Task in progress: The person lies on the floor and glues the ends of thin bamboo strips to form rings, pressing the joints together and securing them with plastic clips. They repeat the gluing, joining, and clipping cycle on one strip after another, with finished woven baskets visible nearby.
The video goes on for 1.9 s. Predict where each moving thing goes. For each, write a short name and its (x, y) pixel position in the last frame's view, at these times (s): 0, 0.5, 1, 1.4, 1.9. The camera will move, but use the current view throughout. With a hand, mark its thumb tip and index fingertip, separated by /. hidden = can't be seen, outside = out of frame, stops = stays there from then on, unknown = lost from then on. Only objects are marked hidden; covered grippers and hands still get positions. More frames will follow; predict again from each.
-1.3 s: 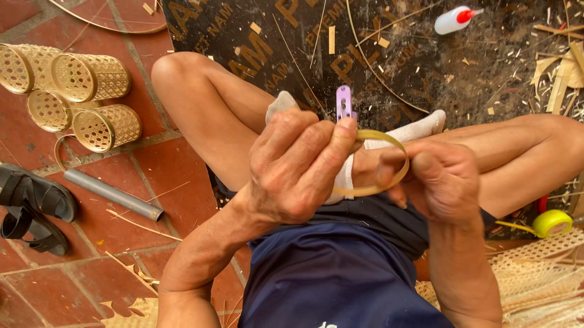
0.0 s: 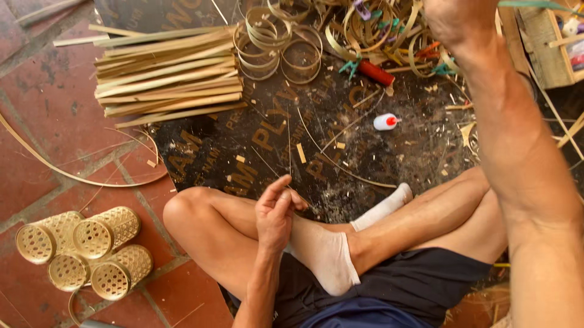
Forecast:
left hand: (287, 191)/(289, 175) (295, 192)/(297, 180) (289, 185)/(290, 172) (272, 185)/(275, 174) (281, 165)/(288, 150)

